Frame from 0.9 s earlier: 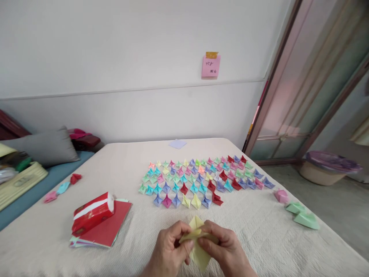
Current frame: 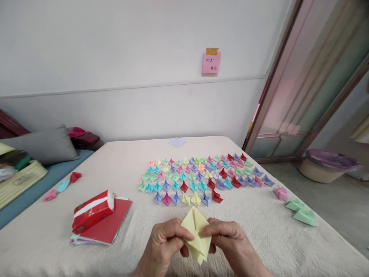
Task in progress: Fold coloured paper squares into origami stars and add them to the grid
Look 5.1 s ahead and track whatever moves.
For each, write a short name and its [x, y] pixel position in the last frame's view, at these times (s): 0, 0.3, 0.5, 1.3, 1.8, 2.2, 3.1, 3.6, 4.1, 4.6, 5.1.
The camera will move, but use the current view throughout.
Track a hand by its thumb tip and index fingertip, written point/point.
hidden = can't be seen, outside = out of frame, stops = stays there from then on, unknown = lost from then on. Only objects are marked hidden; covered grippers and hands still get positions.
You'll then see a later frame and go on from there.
pale yellow origami paper: [196, 234] [195, 232] [194, 230] [192, 224] [199, 236] [195, 237] [193, 222] [201, 259] [198, 245] [197, 241] [197, 239]
left hand: [187, 236]/[194, 241] [183, 235]/[191, 243] [182, 232]/[190, 242] [188, 237]/[183, 239] [196, 246]/[189, 224] [191, 228]/[184, 236] [187, 222]/[187, 228] [193, 248]/[192, 230] [197, 239]/[194, 245] [186, 231]/[193, 232] [190, 243]/[194, 248]
right hand: [208, 239]/[201, 236] [208, 239]/[202, 241] [208, 239]/[200, 241] [208, 242]/[203, 239] [197, 234]/[195, 238] [193, 235]/[192, 239] [192, 232]/[195, 230] [199, 250]/[198, 244] [196, 241]/[199, 245] [205, 234]/[202, 235] [209, 238]/[205, 251]

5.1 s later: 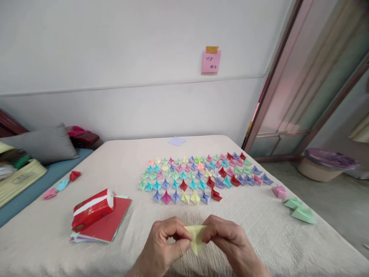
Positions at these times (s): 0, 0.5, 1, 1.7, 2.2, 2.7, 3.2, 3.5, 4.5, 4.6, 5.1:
pale yellow origami paper: [196, 236] [198, 235] [190, 237] [194, 235] [190, 230] [188, 219] [194, 230] [194, 230] [196, 242] [196, 245] [198, 243]
left hand: [189, 240]/[193, 245] [188, 239]/[195, 251] [198, 241]/[194, 240] [198, 241]/[194, 226] [199, 233]/[194, 243] [188, 221]/[189, 227] [192, 230]/[193, 239] [191, 230]/[193, 239] [194, 233]/[196, 229] [191, 233]/[191, 233] [192, 242]/[194, 242]
right hand: [208, 235]/[204, 247] [199, 237]/[198, 230] [198, 235]/[201, 249] [200, 231]/[205, 245] [200, 227]/[205, 239] [204, 225]/[203, 226] [203, 231]/[206, 237] [203, 233]/[204, 237] [200, 241]/[201, 239] [202, 243]/[203, 243] [208, 244]/[204, 243]

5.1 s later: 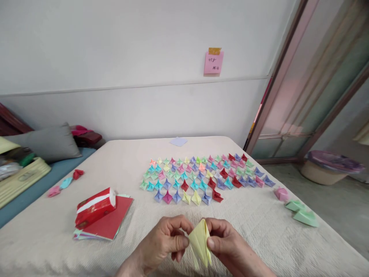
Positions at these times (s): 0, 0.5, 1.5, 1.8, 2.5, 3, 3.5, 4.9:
pale yellow origami paper: [199, 242] [195, 233] [195, 229] [196, 229] [197, 229] [196, 227] [193, 228] [193, 228]
left hand: [194, 241]/[196, 241] [195, 232]/[190, 238] [192, 228]/[189, 221] [193, 228]/[190, 227] [188, 229]/[192, 234] [191, 228]/[190, 221] [190, 225]/[190, 226] [192, 226]/[188, 229]
right hand: [209, 243]/[205, 242] [199, 231]/[202, 239] [198, 224]/[203, 228] [201, 226]/[207, 230] [203, 236]/[203, 240] [202, 232]/[206, 242] [200, 234]/[200, 239] [197, 234]/[197, 227]

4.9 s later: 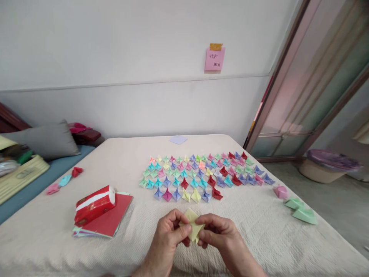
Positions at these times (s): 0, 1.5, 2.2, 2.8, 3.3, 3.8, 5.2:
pale yellow origami paper: [193, 225] [192, 225] [193, 225] [194, 225] [190, 217] [200, 228] [193, 228]
left hand: [192, 224]/[189, 227] [194, 228]/[188, 229] [196, 227]/[191, 233] [190, 216]/[190, 230] [186, 216]/[187, 213] [196, 226]/[198, 230] [195, 228]/[190, 231]
right hand: [198, 232]/[197, 224] [197, 229]/[198, 234] [194, 226]/[201, 239] [196, 223]/[206, 235] [205, 218]/[202, 215] [199, 232]/[202, 236] [206, 237]/[198, 233]

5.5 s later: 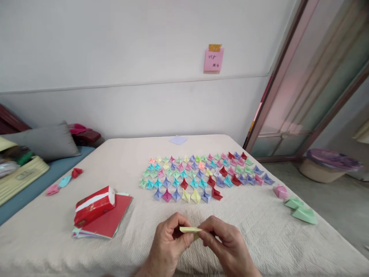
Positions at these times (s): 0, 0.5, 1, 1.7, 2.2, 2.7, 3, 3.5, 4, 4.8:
pale yellow origami paper: [191, 230] [192, 235] [193, 240] [190, 223] [193, 224] [198, 229] [198, 230] [195, 231] [193, 225] [194, 229]
left hand: [198, 231]/[191, 237] [197, 230]/[194, 238] [193, 225]/[189, 236] [198, 227]/[198, 236] [194, 227]/[196, 231] [201, 238]/[195, 243] [192, 223]/[196, 225] [198, 230]/[197, 236] [194, 230]/[190, 231] [197, 230]/[191, 231]
right hand: [199, 231]/[198, 239] [198, 232]/[200, 247] [197, 232]/[201, 248] [199, 224]/[205, 240] [202, 229]/[202, 228] [198, 231]/[204, 241] [200, 234]/[201, 238] [199, 232]/[203, 236] stops

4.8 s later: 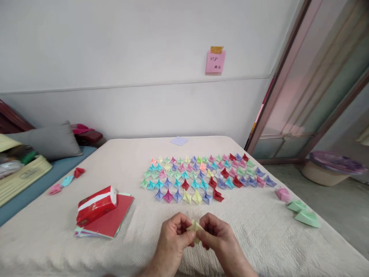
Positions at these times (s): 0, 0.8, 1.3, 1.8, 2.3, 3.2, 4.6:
pale yellow origami paper: [195, 230] [196, 227] [195, 227] [193, 221] [196, 223] [195, 224] [196, 238]
left hand: [198, 231]/[192, 232] [193, 231]/[193, 231] [190, 230]/[191, 234] [193, 228]/[190, 223] [196, 225]/[194, 234] [191, 217]/[191, 229] [191, 234]/[193, 236]
right hand: [196, 229]/[203, 234] [198, 231]/[202, 237] [200, 236]/[199, 240] [198, 233]/[196, 231] [195, 224]/[200, 238] [194, 226]/[200, 243] [201, 237]/[202, 245]

